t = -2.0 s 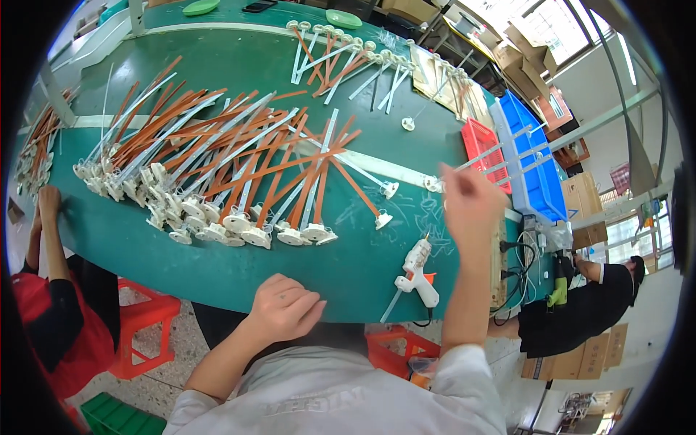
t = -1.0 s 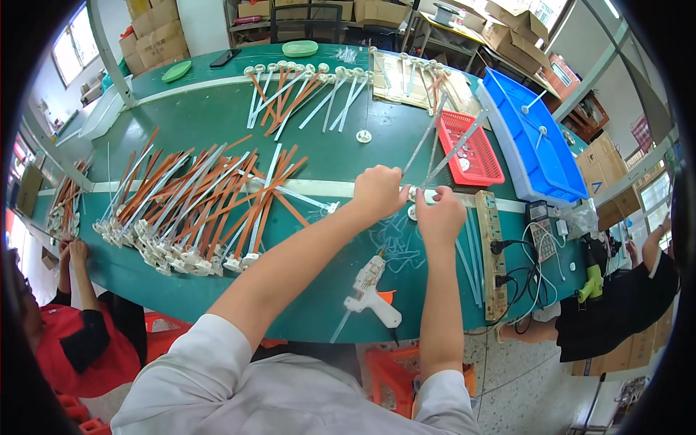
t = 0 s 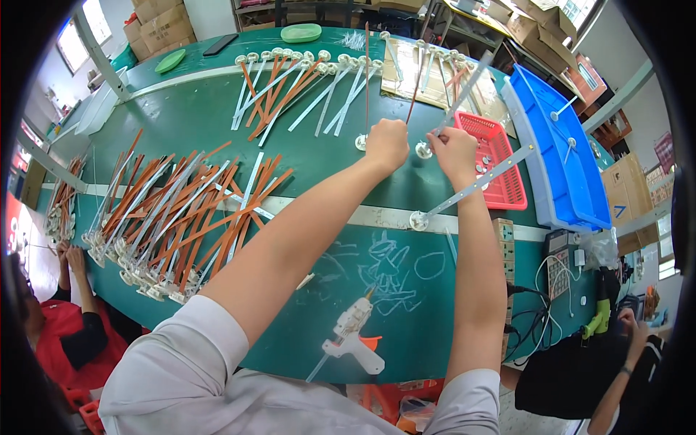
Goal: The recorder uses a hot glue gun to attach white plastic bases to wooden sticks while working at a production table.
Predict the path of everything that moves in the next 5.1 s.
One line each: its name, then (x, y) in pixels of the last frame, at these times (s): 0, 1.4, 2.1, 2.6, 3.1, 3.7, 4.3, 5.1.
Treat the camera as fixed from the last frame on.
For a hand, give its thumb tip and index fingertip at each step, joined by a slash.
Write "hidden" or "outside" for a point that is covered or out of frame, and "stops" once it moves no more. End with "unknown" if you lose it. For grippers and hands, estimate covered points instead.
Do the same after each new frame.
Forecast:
white hot glue gun: (351, 332) (351, 332) (351, 332) (351, 332) (351, 332) (351, 332) (351, 332) (354, 350)
LED strip with white round base: (414, 96) (410, 116) stops
LED strip with white round base: (476, 186) (479, 131) (470, 136) stops
LED strip with white round base: (288, 256) (288, 256) (294, 228) (395, 315) (368, 283) (345, 265) (372, 267) (358, 283)
left hand: (410, 134)/(402, 137) (190, 354)/(186, 357) (234, 320)/(227, 307) (317, 385)/(323, 358) (313, 316)/(317, 301) (311, 311)/(306, 288) stops
right hand: (434, 134)/(437, 135) (447, 151)/(454, 154) (318, 247)/(326, 240) (358, 354)/(361, 345) (320, 304)/(323, 295) (323, 315)/(315, 298) (380, 343)/(377, 316) (349, 364)/(347, 352)

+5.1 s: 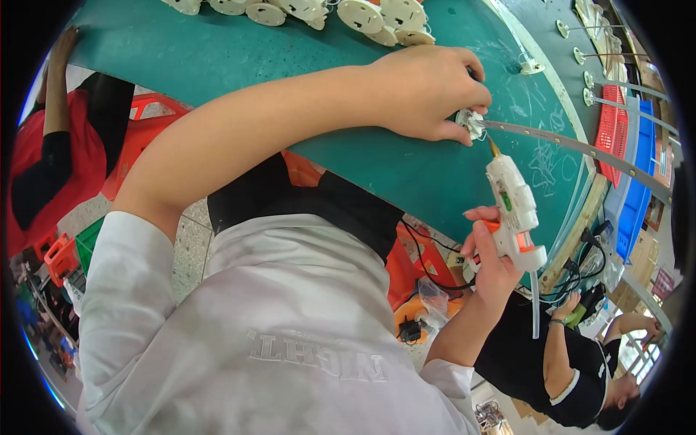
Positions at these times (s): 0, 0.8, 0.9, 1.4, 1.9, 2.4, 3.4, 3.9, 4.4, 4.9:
white hot glue gun: (513, 212) (505, 202) (506, 203) (507, 205) (504, 205) (494, 197) (497, 197) (502, 199) (501, 203) (503, 197)
LED strip with white round base: (576, 145) (572, 144) (573, 146) (577, 147) (580, 148) (597, 146) (554, 106) (560, 109) (553, 100) (557, 99)
left hand: (466, 136)/(479, 107) (463, 136)/(478, 109) (463, 136)/(477, 109) (468, 139)/(475, 109) (461, 137)/(479, 109) (458, 131)/(500, 101) (446, 126)/(506, 107) (449, 127)/(508, 110) (446, 122)/(478, 113) (447, 127)/(505, 107)
right hand: (481, 225)/(486, 208) (484, 199)/(488, 194) (484, 198)/(487, 195) (484, 202)/(487, 199) (479, 204)/(483, 202) (476, 201)/(479, 214) (476, 205)/(483, 206) (479, 204)/(488, 212) stops

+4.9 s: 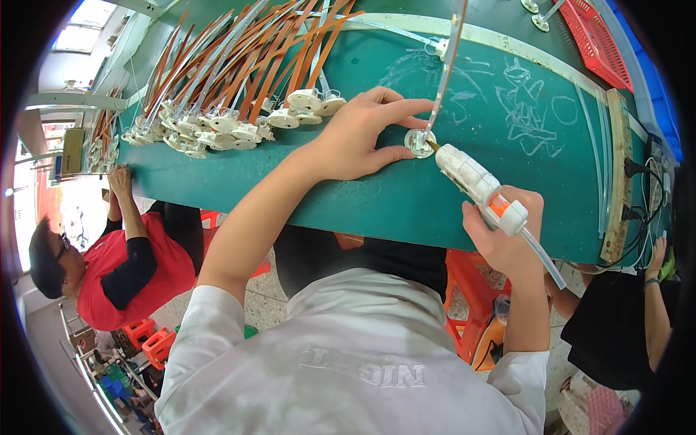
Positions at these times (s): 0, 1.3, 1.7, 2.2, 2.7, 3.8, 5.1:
white hot glue gun: (481, 188) (497, 183) (524, 149) (505, 161) stops
LED strip with white round base: (448, 67) (453, 67) (522, 55) (535, 52) (549, 54) hidden outside
left hand: (411, 155)/(440, 107) (411, 153)/(441, 108) (425, 153)/(435, 100) (434, 149)/(442, 98) (431, 157)/(450, 79) (433, 187)/(413, 187) (192, 203)/(194, 186)
right hand: (474, 204)/(486, 211) (484, 208)/(491, 198) (518, 163)/(541, 147) (484, 152)/(505, 119) (468, 114)/(472, 110) (530, 4)/(544, 8) (217, 157)/(220, 152)

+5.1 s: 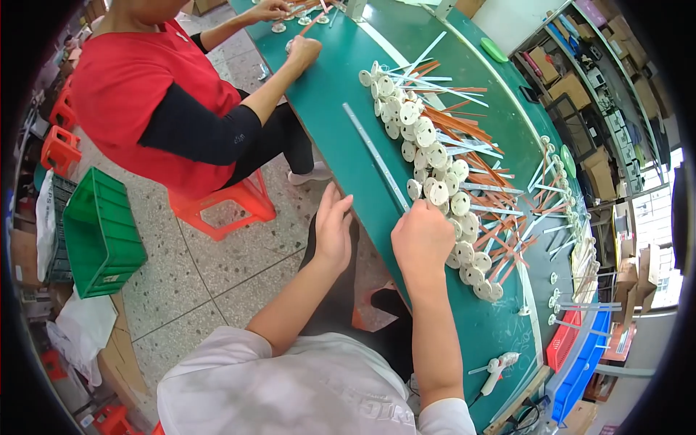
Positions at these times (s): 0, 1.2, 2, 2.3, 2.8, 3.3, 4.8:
LED strip with white round base: (381, 165) (537, 317) (525, 321) (527, 324) (463, 296) (507, 276) (537, 329)
left hand: (344, 195)/(348, 177) (460, 319)/(473, 304) (460, 318)/(474, 305) (461, 320)/(473, 306) (448, 302)/(467, 294) (464, 314)/(478, 312) (470, 329)/(485, 324)
right hand: (416, 216)/(421, 217) (471, 317)/(475, 309) (468, 314)/(476, 304) (468, 317)/(475, 310) (466, 307)/(472, 305) (481, 323)/(487, 323) (462, 386)/(469, 385)

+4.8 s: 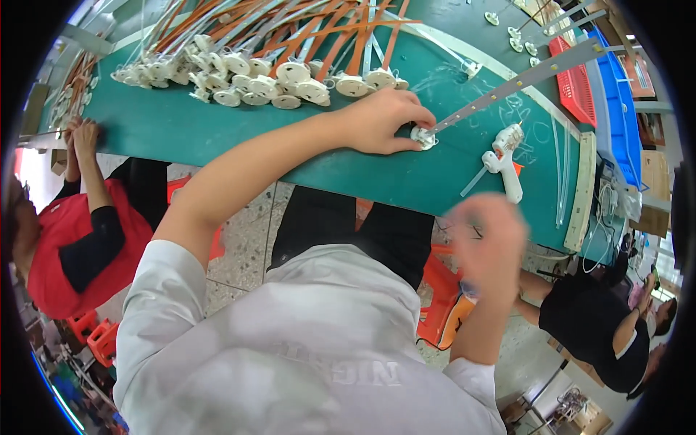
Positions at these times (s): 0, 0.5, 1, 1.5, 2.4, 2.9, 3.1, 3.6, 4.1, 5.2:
white hot glue gun: (505, 157) (505, 157) (505, 157) (505, 157) (505, 157) (505, 157) (505, 157) (520, 169) (484, 208) (477, 199)
LED strip with white round base: (511, 87) (480, 68) (506, 80) (507, 116) (493, 122) (521, 111) (534, 109) (540, 130) (525, 127) (521, 130)
left hand: (419, 147)/(434, 127) (421, 146)/(434, 125) (427, 147)/(439, 123) (434, 142)/(446, 122) (423, 139)/(432, 126) (432, 143)/(443, 122) (426, 144)/(438, 124) (426, 150)/(437, 130) stops
right hand: (460, 225)/(470, 219) (348, 318)/(350, 313) (356, 294)/(359, 290) (453, 132)/(458, 120) (452, 128)/(455, 124) (450, 128)/(453, 123) (474, 145)/(484, 129) (526, 193)/(533, 169) (458, 214)/(457, 208) (456, 201)/(459, 201)

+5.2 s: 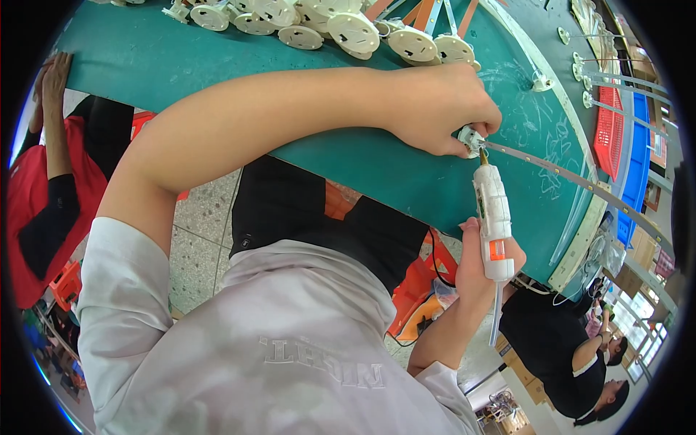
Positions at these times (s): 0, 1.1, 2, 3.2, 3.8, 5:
white hot glue gun: (494, 221) (488, 224) (463, 220) (468, 225) (471, 220) (497, 223)
LED strip with white round base: (576, 177) (568, 170) (558, 159) (562, 151) hidden (525, 97)
left hand: (464, 150)/(482, 132) (465, 150)/(481, 130) (459, 144)/(481, 130) (451, 143)/(483, 126) unknown
right hand: (474, 219)/(475, 218) (471, 222)/(475, 226) (435, 224)/(457, 241) (443, 226)/(461, 236) (441, 224)/(463, 233) (465, 222)/(469, 228)

